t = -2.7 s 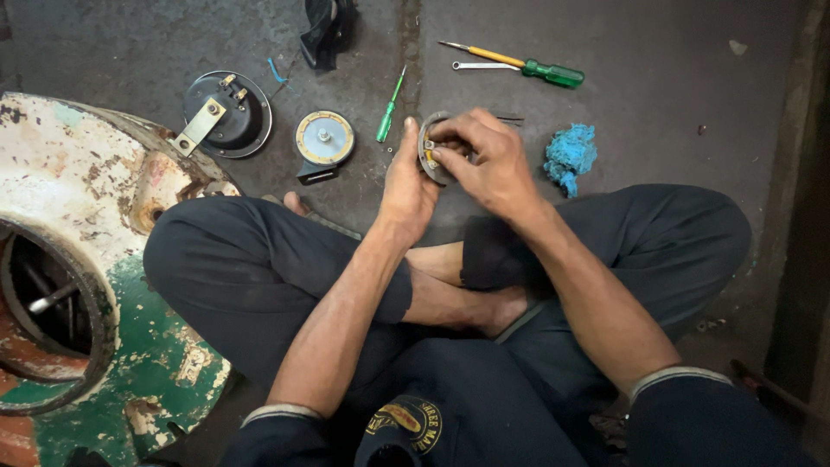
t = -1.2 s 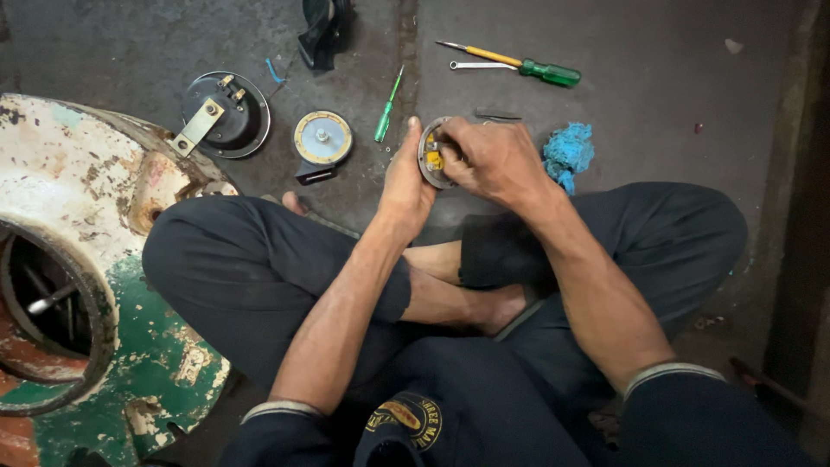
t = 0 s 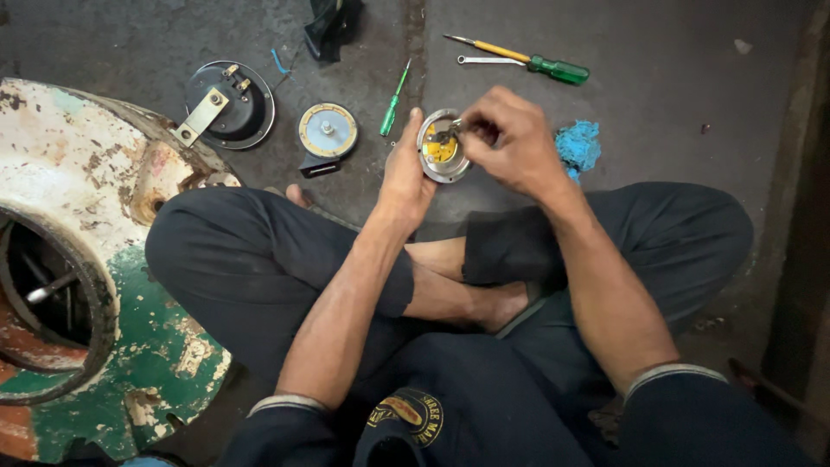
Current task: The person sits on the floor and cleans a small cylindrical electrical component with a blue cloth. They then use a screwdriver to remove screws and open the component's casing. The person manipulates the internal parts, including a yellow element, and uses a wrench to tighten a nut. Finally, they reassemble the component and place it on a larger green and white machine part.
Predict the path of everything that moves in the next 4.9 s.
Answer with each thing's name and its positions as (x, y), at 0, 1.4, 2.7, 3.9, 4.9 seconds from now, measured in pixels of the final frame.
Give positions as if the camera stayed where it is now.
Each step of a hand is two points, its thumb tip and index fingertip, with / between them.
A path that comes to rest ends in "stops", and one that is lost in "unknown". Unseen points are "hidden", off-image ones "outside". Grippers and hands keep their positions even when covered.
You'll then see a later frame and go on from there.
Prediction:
round metal horn housing with yellow insert: (444, 145) (445, 145) (446, 155) (369, 156) (369, 156)
dark sandpaper strip: hidden hidden (503, 104) (83, 226) (46, 141)
small metal contact strip with square tip: (447, 135) (488, 107) hidden hidden hidden
left hand: (415, 113)/(442, 118) (421, 115)/(443, 126) (452, 146)/(433, 130) (77, 231)/(95, 188) (98, 156)/(72, 128)
right hand: (467, 137)/(467, 123) (478, 112)/(487, 112) (532, 66)/(521, 75) (153, 187)/(119, 181) (180, 134)/(162, 100)

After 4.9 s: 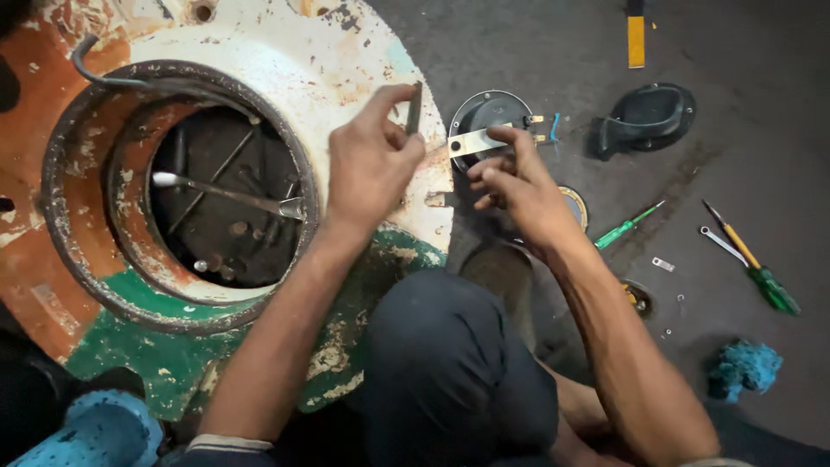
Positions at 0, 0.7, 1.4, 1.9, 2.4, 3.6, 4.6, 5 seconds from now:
dark sandpaper strip: (414, 109) (394, 104) (391, 186) (342, 244) (316, 193) (314, 198) (323, 205) (323, 205)
small metal contact strip with square tip: hidden (501, 181) (592, 280) (556, 291) (523, 253) (333, 200) (331, 195) (321, 187)
left hand: (418, 142)/(416, 101) (401, 133)/(383, 112) (373, 211)/(383, 179) (332, 276)/(329, 242) (316, 220)/(305, 160) (325, 214)/(296, 162) (333, 213)/(308, 170) (334, 218)/(312, 173)
right hand: (488, 172)/(488, 129) (489, 193)/(481, 165) (582, 290)/(569, 270) (552, 308)/(540, 289) (519, 267)/(511, 245) (335, 200)/(358, 198) (340, 190)/(371, 189) (327, 185)/(359, 188)

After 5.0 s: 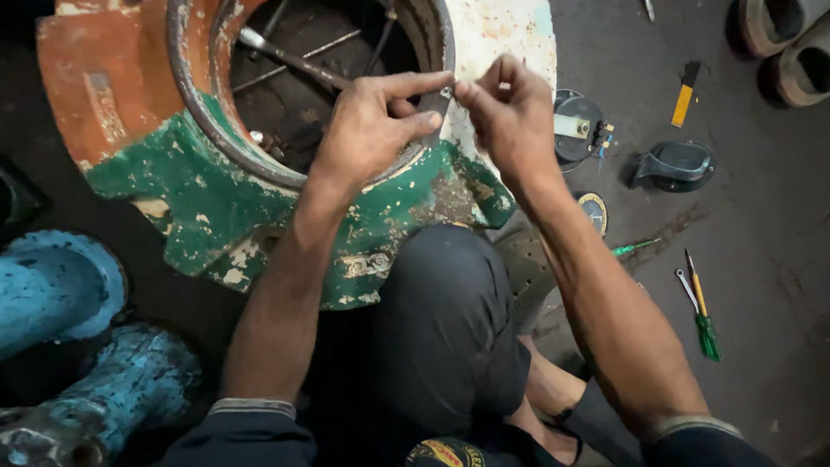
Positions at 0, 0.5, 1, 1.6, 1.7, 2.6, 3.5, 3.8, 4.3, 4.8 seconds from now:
dark sandpaper strip: (433, 109) (437, 101) (439, 102) (435, 97) (430, 106) (433, 98) (424, 89) (425, 98) stops
small metal contact strip with square tip: (447, 91) (443, 116) (444, 92) (440, 86) (436, 97) (445, 86) (421, 114) (416, 133) (424, 117) (433, 114)
left hand: (438, 126)/(441, 74) (438, 124)/(428, 53) (437, 116)/(428, 92) (429, 105)/(423, 100) (427, 101)/(421, 102) (425, 99)/(413, 103) stops
right hand: (453, 93)/(481, 113) (451, 96)/(485, 115) (451, 96)/(474, 116) (449, 98)/(470, 119) (449, 90)/(472, 114) (448, 98)/(468, 119) (440, 111)/(462, 125) (434, 114)/(465, 129) (440, 114)/(462, 129) (444, 131)/(452, 131)

